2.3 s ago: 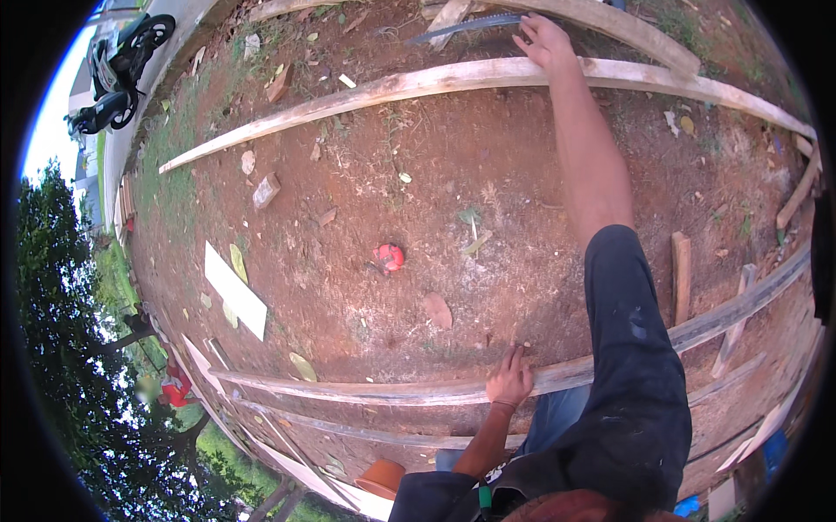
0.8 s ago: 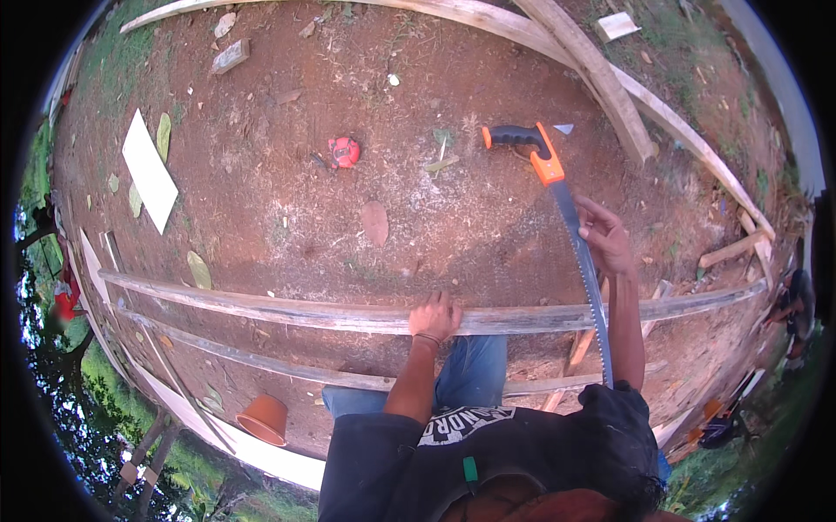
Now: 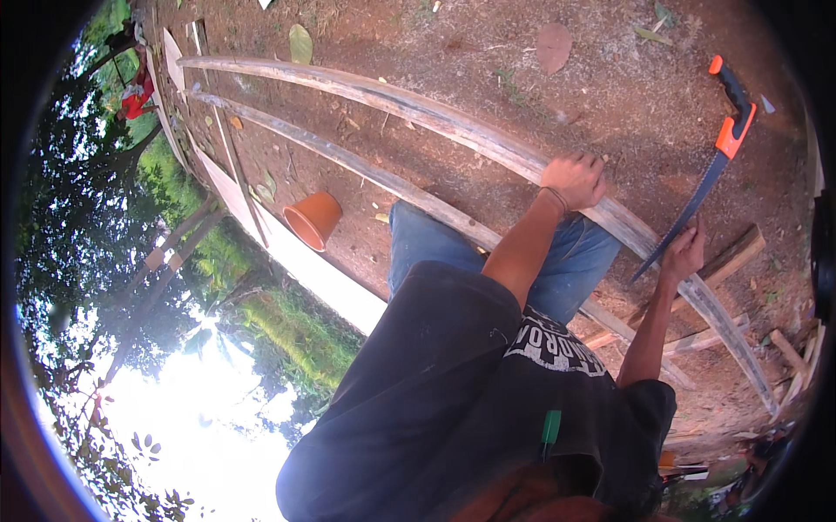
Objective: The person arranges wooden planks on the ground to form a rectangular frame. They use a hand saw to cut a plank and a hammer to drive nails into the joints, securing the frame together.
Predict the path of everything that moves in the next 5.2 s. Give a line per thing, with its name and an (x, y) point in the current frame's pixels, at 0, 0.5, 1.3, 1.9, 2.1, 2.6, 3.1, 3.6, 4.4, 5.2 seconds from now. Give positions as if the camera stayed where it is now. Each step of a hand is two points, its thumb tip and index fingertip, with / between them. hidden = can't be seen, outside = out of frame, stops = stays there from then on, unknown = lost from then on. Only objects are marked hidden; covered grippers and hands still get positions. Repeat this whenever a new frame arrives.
hand saw with orange and black handle: (721, 159) (721, 159) (763, 160) (712, 160) (692, 227) (567, 339) (483, 335) (473, 340) (518, 327) (504, 322)
long weathered wooden plank: (411, 193) (411, 193) (411, 193) (411, 193) (336, 197) (331, 176) (346, 182) (373, 181) (383, 174) (376, 190)
left hand: (598, 178)/(592, 172) (609, 176)/(602, 168) (495, 197)/(492, 181) (489, 216)/(492, 194) (435, 198)/(444, 165) (412, 176)/(407, 152) (406, 169)/(414, 145) (398, 167)/(408, 138) (394, 159)/(407, 134) (398, 174)/(396, 144)
right hand: (693, 226)/(700, 214) (703, 223)/(708, 216) (744, 202)/(742, 194) (741, 235)/(743, 214) (676, 312)/(684, 291) (570, 370)/(566, 366) (495, 357)/(494, 347) (487, 360)/(484, 350) (515, 360)/(521, 347) (498, 268)/(506, 266)

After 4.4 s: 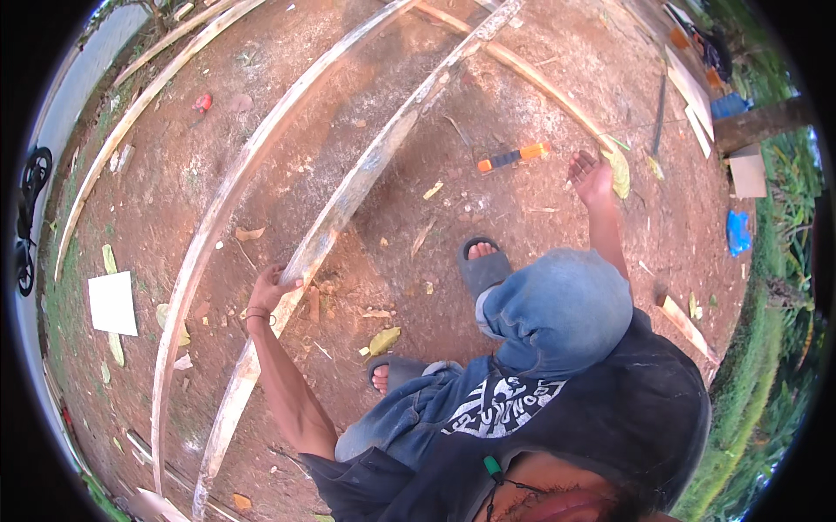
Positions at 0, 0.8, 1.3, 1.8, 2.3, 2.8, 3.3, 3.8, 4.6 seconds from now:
hand saw with orange and black handle: (543, 150) (562, 192) stops
long weathered wooden plank: (295, 277) (301, 282) (294, 290) (284, 285) (262, 321) (285, 304) (282, 307) (277, 307) (265, 278)
left hand: (305, 283)/(293, 267) (321, 284)/(290, 273) (307, 297)/(293, 278) (287, 280)/(288, 273) (294, 310)/(263, 290) (298, 309)/(281, 302) (289, 318)/(270, 306) (280, 333)/(259, 326) (256, 328)/(240, 314)
right hand: (602, 155)/(582, 153) (489, 208)/(488, 202) (489, 216)/(486, 210) (493, 216)/(490, 211) (499, 206)/(497, 200) (499, 202)/(497, 198) (501, 201)/(500, 199) (507, 200)/(506, 196) (511, 198)/(534, 193)

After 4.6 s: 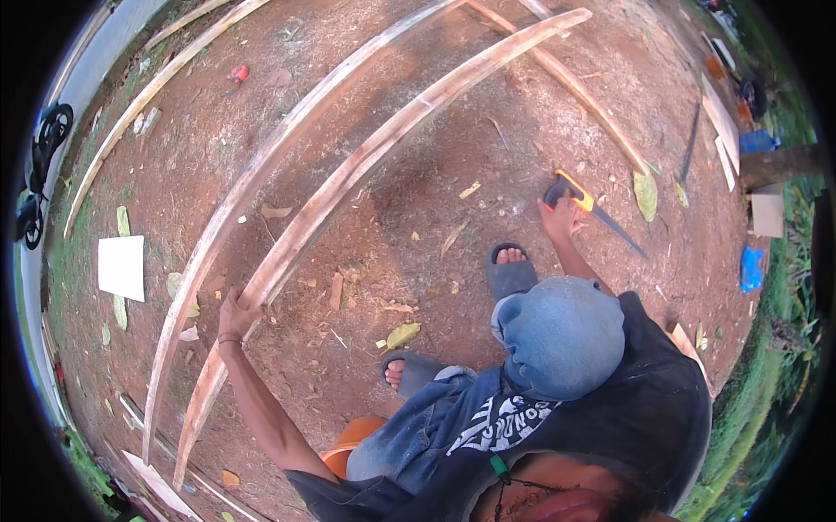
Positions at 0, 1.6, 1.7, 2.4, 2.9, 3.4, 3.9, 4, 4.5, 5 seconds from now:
hand saw with orange and black handle: (592, 206) (361, 268) (360, 280) (369, 299) (262, 360) (232, 410) (295, 411) (299, 410) (305, 421) (300, 403)
long weathered wooden plank: (277, 261) (293, 312) (293, 312) (293, 312) (293, 312) (293, 312) (301, 301) (298, 299) (296, 290) (298, 299)
orange bucket of nails: (350, 446) (350, 446) (350, 446) (356, 467) (380, 514) (358, 505) stops
left hand: (263, 312)/(248, 296) (333, 456)/(297, 462) (336, 477)/(302, 490) (369, 487)/(372, 493) outside (235, 381)/(230, 376) (244, 353)/(249, 356) (244, 350)/(248, 353) (251, 331)/(251, 335) (250, 341)/(252, 346)
right hand: (535, 202)/(558, 199) (432, 280)/(430, 272) (429, 291)/(426, 283) (420, 293)/(420, 285) (330, 308)/(321, 299) (306, 396)/(305, 383) (339, 425)/(351, 425) (343, 423)/(355, 424) (344, 423)/(350, 421) (340, 423)/(345, 422)

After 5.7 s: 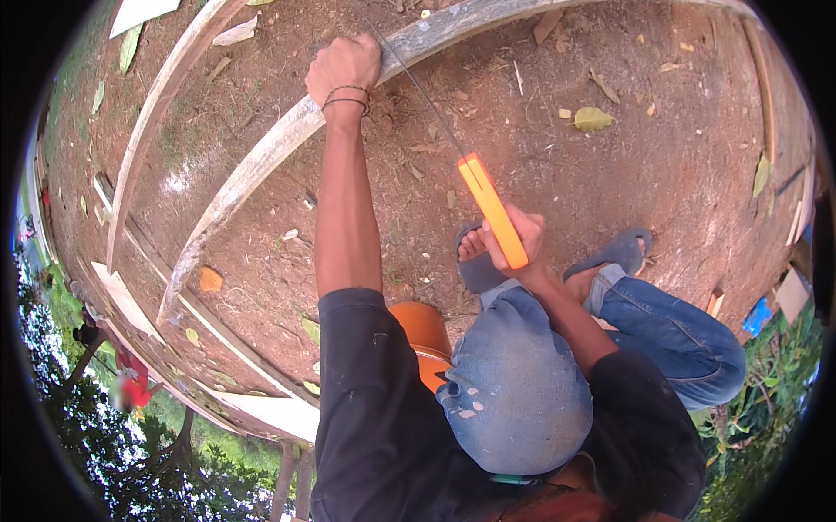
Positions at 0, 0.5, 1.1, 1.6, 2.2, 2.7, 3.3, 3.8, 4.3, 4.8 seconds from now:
hand saw with orange and black handle: (468, 161) (433, 106) (474, 171) (465, 156) (441, 100) (470, 163) (454, 129) (426, 82) (433, 98) (467, 153)
right hand: (483, 220)/(489, 222) (462, 183)/(466, 184) (489, 234)/(491, 229) (485, 220)/(487, 216) (465, 175)/(468, 172) (490, 231)/(488, 224) (479, 201)/(481, 198) (463, 175)/(470, 174) (457, 177)/(460, 175) (484, 231)/(483, 224)

